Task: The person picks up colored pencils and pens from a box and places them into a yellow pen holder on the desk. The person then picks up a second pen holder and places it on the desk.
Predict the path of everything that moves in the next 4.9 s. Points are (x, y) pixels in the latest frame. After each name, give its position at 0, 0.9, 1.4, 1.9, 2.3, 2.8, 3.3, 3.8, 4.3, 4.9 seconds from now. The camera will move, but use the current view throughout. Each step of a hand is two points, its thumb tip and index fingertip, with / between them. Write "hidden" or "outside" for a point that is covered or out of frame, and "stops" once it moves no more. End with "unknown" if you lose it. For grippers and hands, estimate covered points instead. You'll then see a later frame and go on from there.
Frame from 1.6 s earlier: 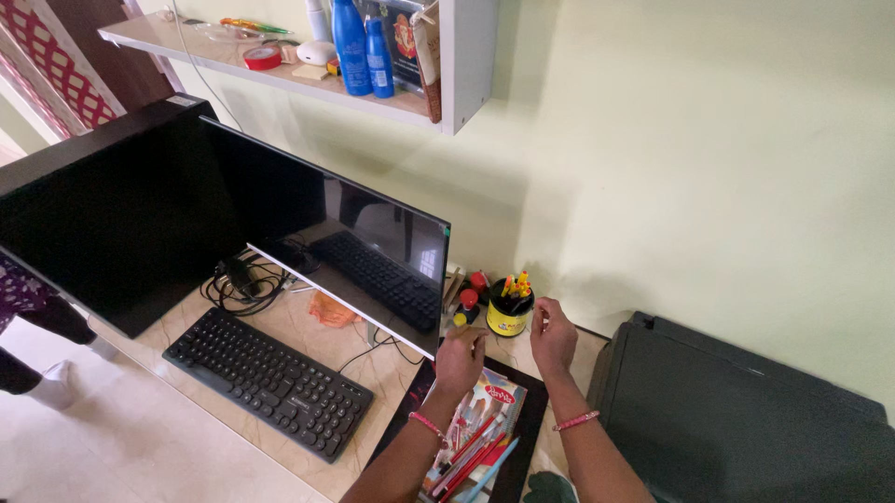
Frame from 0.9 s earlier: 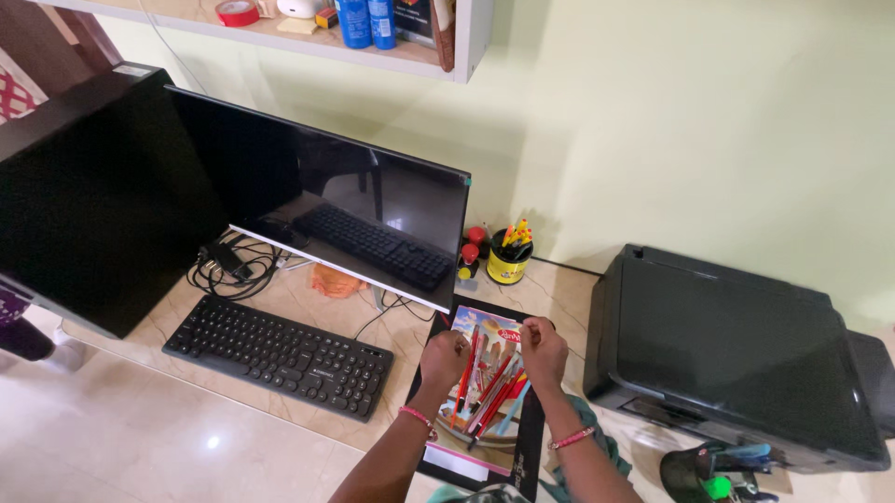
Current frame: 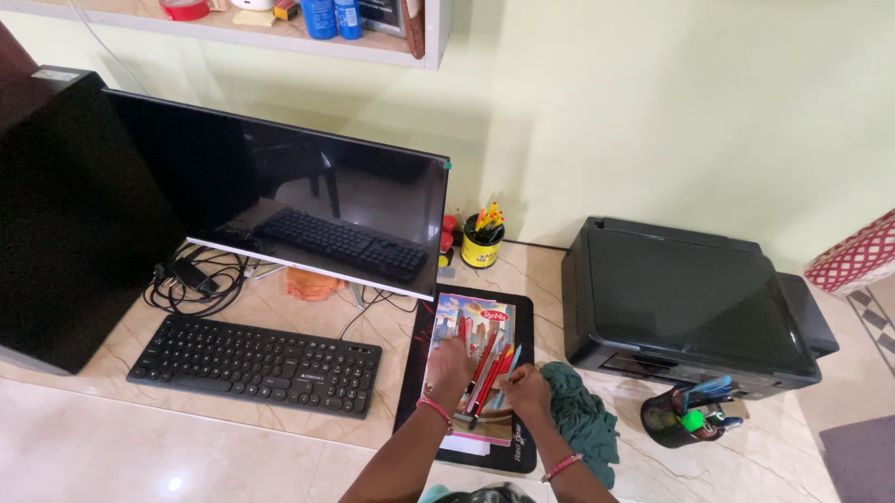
light blue pen: (509, 374) (512, 364) (530, 330) (556, 268) (542, 238) (516, 209) (507, 212) stops
peach pink pen: hidden (465, 333) (481, 310) (503, 272) (497, 217) (488, 190) (485, 198) (485, 206) stops
left hand: (468, 359)/(459, 355) (472, 355)/(458, 347) (477, 324)/(478, 331) (501, 282)/(502, 285) (500, 235)/(496, 195) (502, 197)/(488, 168) (493, 196)/(485, 186) (489, 205)/(484, 192) (488, 206)/(485, 191) (480, 232)/(487, 203)
right hand: (500, 384)/(514, 382) (504, 380)/(517, 373) (531, 333)/(521, 338) (554, 273)/(546, 264) (557, 226)/(557, 219) (518, 205)/(518, 194) (512, 209)/(511, 200) (510, 212)/(508, 204) stops

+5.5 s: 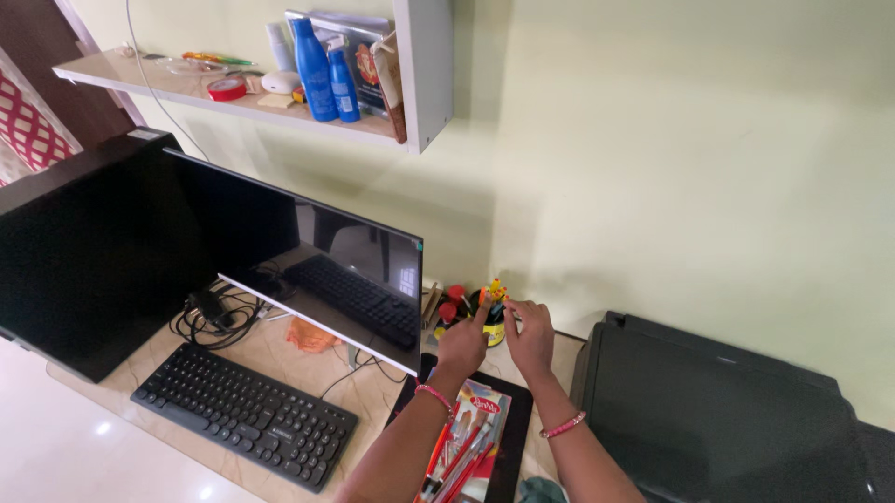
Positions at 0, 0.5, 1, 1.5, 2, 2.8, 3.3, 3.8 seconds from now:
bright red pen: (439, 447) (439, 447) (454, 428) (457, 430) (453, 420) (474, 380) (484, 340) (480, 302)
red pencil with black end: (463, 479) (463, 479) (473, 475) (481, 473) (477, 462) (517, 418) (540, 352) (515, 311)
left hand: (486, 341)/(486, 298) (453, 391)/(448, 388) (446, 456)/(433, 436) (442, 460)/(429, 445) (440, 446)/(430, 443) (450, 397)/(456, 405) (482, 350)/(477, 345) (487, 302)/(484, 297)
right hand: (507, 312)/(506, 304) (495, 370)/(495, 365) (460, 475)/(479, 491) (460, 486)/outside (454, 477)/(465, 497) (503, 421)/(511, 411) (547, 346)/(546, 343) (521, 306)/(520, 303)

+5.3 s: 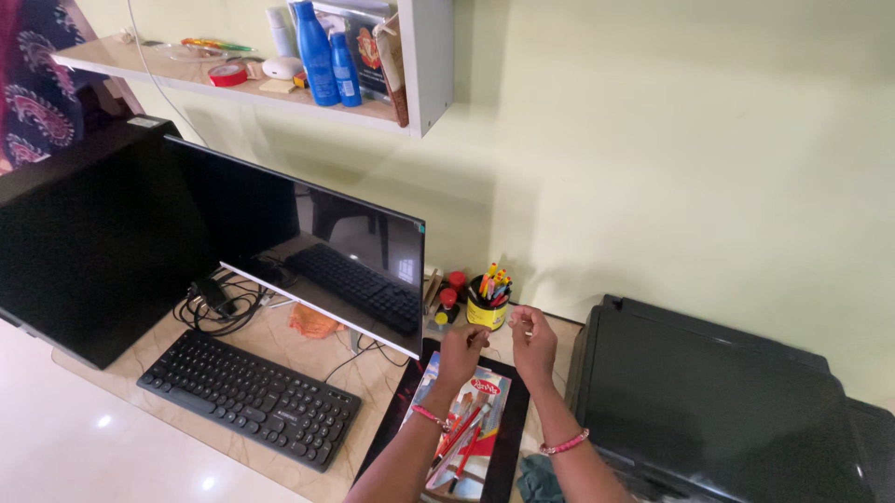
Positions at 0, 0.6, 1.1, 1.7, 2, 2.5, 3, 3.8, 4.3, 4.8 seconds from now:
red and silver pen: (460, 425) (464, 417) (468, 416) (464, 416) (460, 410) (459, 398) (447, 399) (444, 401) (456, 384) (478, 335)
slim red pencil: (464, 458) (464, 458) (477, 441) (475, 442) (471, 444) (478, 438) (474, 429) (485, 425) (502, 395) (537, 335)
left hand: (484, 335)/(487, 330) (456, 423)/(451, 418) (455, 442)/(447, 423) (462, 439)/(448, 436) (460, 425)/(449, 427) (454, 409)/(451, 410) (451, 410)/(451, 414) (455, 411)/(454, 418) (454, 382)/(460, 397) (487, 337)/(482, 332)
right hand: (515, 319)/(516, 310) (463, 433)/(475, 428) (460, 448)/(476, 437) (457, 448)/(467, 440) (458, 451)/(467, 444) (461, 450)/(475, 444) (461, 446)/(477, 429) (472, 439)/(479, 437) (492, 410)/(503, 386) (536, 339)/(534, 340)

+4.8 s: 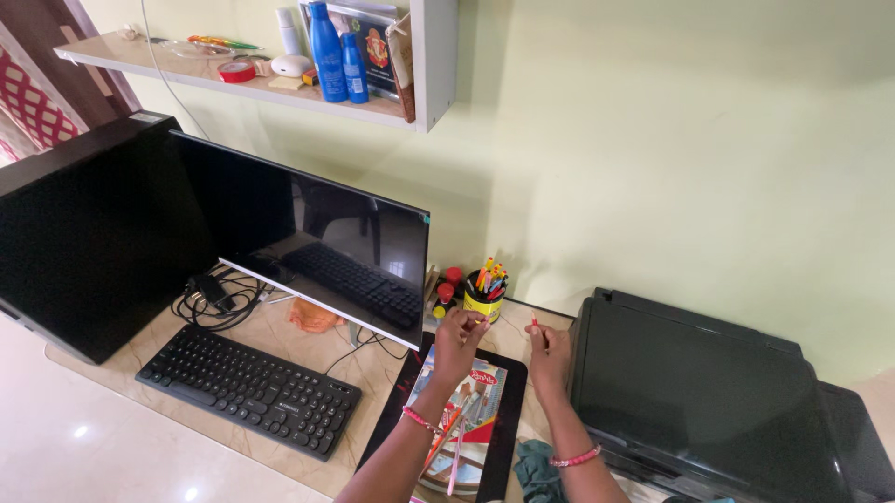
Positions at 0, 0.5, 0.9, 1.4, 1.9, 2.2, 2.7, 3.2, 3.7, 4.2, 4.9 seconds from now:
red and silver pen: (478, 324) (485, 273) (484, 275) (487, 278) hidden hidden hidden hidden hidden hidden hidden
slim red pencil: (534, 326) (513, 284) (500, 282) (499, 279) (498, 289) (498, 289) (498, 289) hidden hidden hidden hidden
orange pencil: (443, 440) (443, 440) (443, 440) (443, 440) (443, 440) (443, 440) (443, 440) (448, 440) (444, 410) (442, 393) (466, 325)
pale pink pen: (456, 465) (456, 465) (456, 465) (456, 465) (456, 465) (456, 465) (456, 465) (471, 471) (479, 456) (487, 429) (508, 308)
left hand: (487, 325)/(482, 320) (488, 270)/(483, 263) (493, 274)/(484, 275) (490, 284)/(490, 276) (478, 305)/(476, 295) (463, 342)/(460, 340) (427, 421)/(414, 424) (446, 441)/(441, 429) (438, 426)/(439, 422) (448, 411)/(441, 412) (464, 342)/(463, 346)
right hand: (534, 328)/(531, 329) (522, 278)/(525, 271) (506, 278)/(505, 270) (498, 281)/(496, 269) (501, 293)/(504, 275) (489, 329)/(491, 317) (475, 420)/(483, 417) (456, 451)/(471, 463) (456, 459)/(468, 463) (486, 422)/(493, 413) (508, 303)/(516, 297)

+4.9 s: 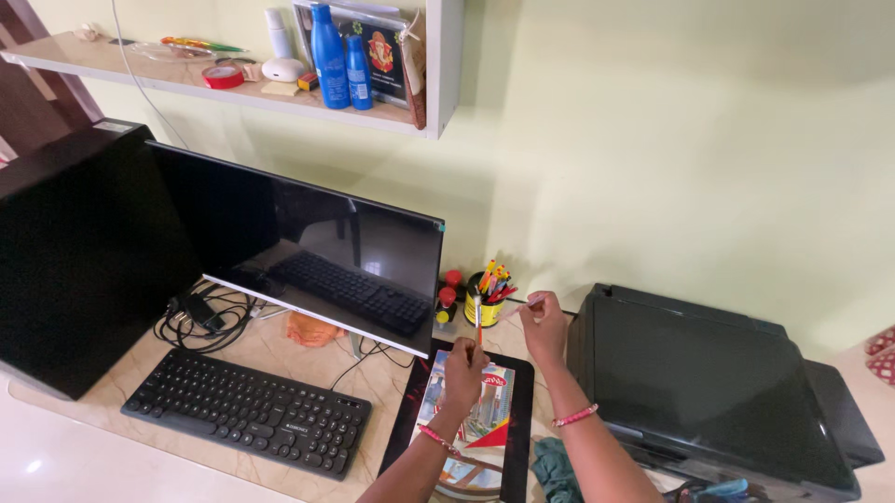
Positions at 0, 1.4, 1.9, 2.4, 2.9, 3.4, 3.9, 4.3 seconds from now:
orange pencil: (478, 330) (533, 316) (554, 298) (539, 280) (524, 283) (524, 286) (507, 287) hidden
pale pink pen: (516, 310) (535, 302) (553, 295) (537, 278) (522, 281) (522, 284) hidden hidden
left hand: (480, 347)/(478, 351) (533, 327)/(529, 326) (530, 333)/(521, 305) (517, 346)/(507, 305) (511, 345)/(500, 307) (509, 344)/(498, 305) (509, 343)/(497, 305) (510, 350)/(499, 317)
right hand: (522, 306)/(530, 300) (540, 299)/(538, 296) (578, 278)/(578, 277) (558, 265)/(562, 264) (536, 271)/(540, 267) (536, 277)/(539, 272) (530, 287)/(529, 274) (676, 310)/(674, 316)

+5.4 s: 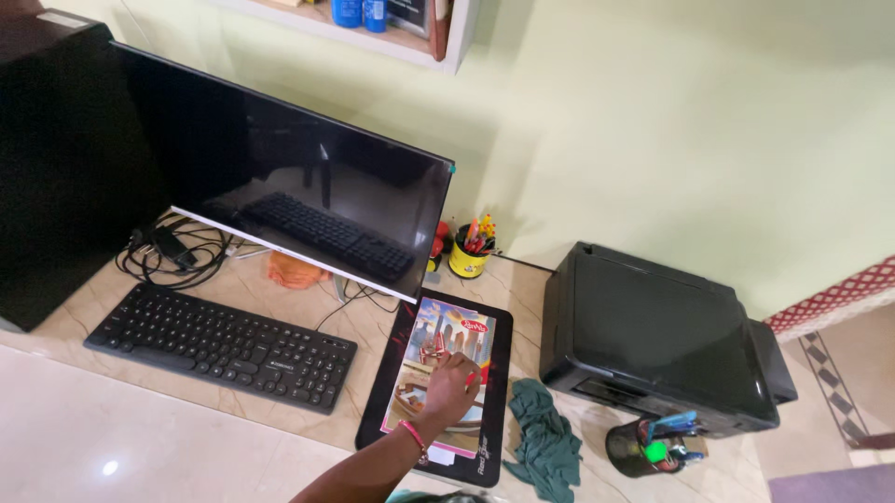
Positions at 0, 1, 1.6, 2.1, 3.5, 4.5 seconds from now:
black mesh pen holder with pens: (642, 447) (642, 447) (686, 428) (669, 422) (442, 353) (422, 353)
left hand: (477, 378)/(477, 373) (554, 387)/(547, 368) (681, 464)/(651, 385) (675, 453)/(650, 390) (451, 381)/(423, 331) (446, 388)/(398, 317)
right hand: (509, 448)/(505, 452) outside/(808, 501) (703, 421)/(690, 413) (687, 406)/(668, 411) (476, 357)/(475, 343) (533, 398)/(563, 387)

